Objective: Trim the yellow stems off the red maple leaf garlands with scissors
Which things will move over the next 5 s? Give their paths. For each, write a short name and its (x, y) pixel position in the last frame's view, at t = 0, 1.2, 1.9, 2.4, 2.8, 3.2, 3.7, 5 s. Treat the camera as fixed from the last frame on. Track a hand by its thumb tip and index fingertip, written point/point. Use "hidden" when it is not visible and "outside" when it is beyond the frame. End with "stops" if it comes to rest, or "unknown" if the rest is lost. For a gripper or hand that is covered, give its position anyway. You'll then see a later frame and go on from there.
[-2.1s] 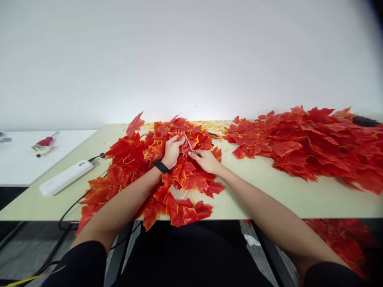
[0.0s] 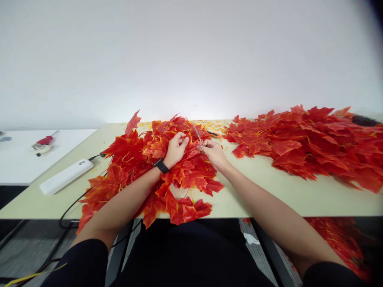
left hand: (191, 138)/(186, 141) (190, 138)/(187, 139) (192, 140)/(190, 140) (191, 139)/(189, 138) (190, 138)/(188, 138) (190, 137)/(189, 136) (190, 136)/(187, 137) (183, 132)/(179, 138)
right hand: (197, 146)/(205, 149) (200, 149)/(215, 152) (198, 150)/(213, 152) (197, 151)/(211, 153) (196, 150)/(210, 154) (194, 149)/(207, 154) stops

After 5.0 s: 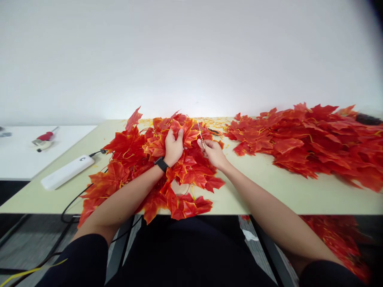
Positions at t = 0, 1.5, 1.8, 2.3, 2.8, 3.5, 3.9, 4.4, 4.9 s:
left hand: (184, 128)/(180, 135) (197, 137)/(196, 137) (195, 136)/(194, 138) (195, 137)/(193, 139) (196, 137)/(192, 140) (188, 129)/(186, 132) (184, 126)/(184, 130) (191, 130)/(189, 131) (190, 130)/(187, 132)
right hand: (197, 140)/(206, 150) (203, 142)/(219, 144) (205, 146)/(222, 146) (205, 148)/(221, 148) (205, 149)/(220, 148) (199, 142)/(212, 148) (194, 144)/(208, 150) stops

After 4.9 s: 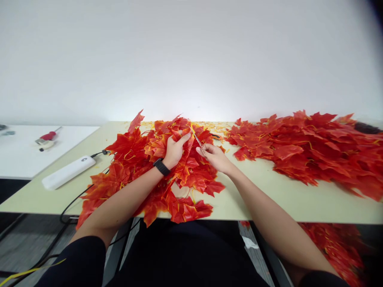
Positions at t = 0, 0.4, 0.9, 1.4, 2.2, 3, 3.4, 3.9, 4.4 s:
left hand: (192, 134)/(189, 136) (192, 134)/(189, 136) (191, 134)/(190, 136) (188, 132)/(187, 135) (189, 132)/(189, 135) (191, 132)/(189, 136) (185, 129)/(185, 137) stops

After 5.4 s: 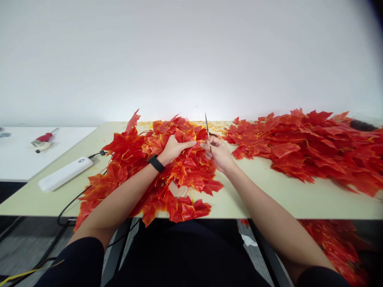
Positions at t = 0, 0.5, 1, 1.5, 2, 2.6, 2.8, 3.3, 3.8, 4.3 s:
small metal scissors: (208, 132) (199, 138) (203, 142) (204, 144) (203, 144) (200, 143) (199, 142) stops
left hand: (197, 143)/(194, 140) (195, 140)/(191, 136) (192, 138)/(188, 133) (195, 142)/(192, 137) (195, 142)/(193, 137) (194, 141)/(191, 136) (193, 138)/(190, 135) (190, 133)/(187, 131) (191, 134)/(187, 136) (191, 134)/(187, 135)
right hand: (199, 145)/(211, 146) (197, 146)/(211, 150) (205, 150)/(219, 150) (204, 152)/(218, 151) (202, 151)/(217, 152) (199, 150)/(213, 152) (197, 148)/(211, 152) (196, 148)/(206, 153) (197, 150)/(204, 154) (196, 150)/(203, 154)

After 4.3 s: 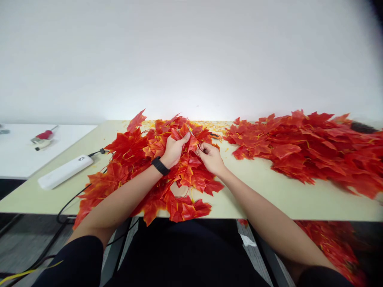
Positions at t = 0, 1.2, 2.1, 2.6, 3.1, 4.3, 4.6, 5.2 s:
small metal scissors: (197, 142) (208, 133) (210, 132) (197, 141) stops
left hand: (192, 133)/(189, 135) (193, 134)/(188, 134) (200, 140)/(197, 141) unknown
right hand: (197, 150)/(204, 154) (201, 141)/(208, 147) (202, 141)/(210, 146) (193, 147)/(206, 153) (193, 146)/(205, 153) stops

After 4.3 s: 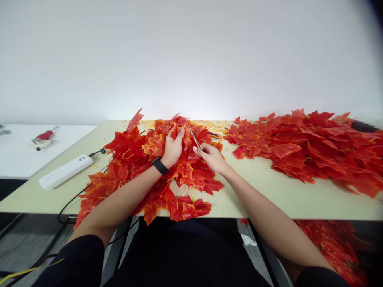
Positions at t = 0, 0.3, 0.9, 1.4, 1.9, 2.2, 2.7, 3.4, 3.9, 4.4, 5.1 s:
small metal scissors: (196, 140) (196, 141) (197, 139) (196, 139) (196, 142) (196, 142) (195, 142) (207, 132) (211, 130) (215, 128) (196, 140)
left hand: (186, 127)/(183, 134) (186, 128)/(184, 135) (186, 128)/(184, 134) (188, 130)/(187, 131) (188, 130)/(187, 131) (187, 130)/(186, 132) (188, 130)/(186, 135) (198, 140)/(193, 136) (200, 145)/(199, 137) (196, 141)/(196, 143) (186, 131)/(187, 134)
right hand: (192, 147)/(204, 154) (192, 148)/(202, 155) (193, 146)/(203, 155) (193, 148)/(205, 154) (193, 148)/(205, 155) (192, 148)/(205, 155) (192, 149)/(202, 155) (200, 142)/(207, 148) (203, 143)/(210, 146) (204, 139)/(210, 143) (193, 147)/(206, 153)

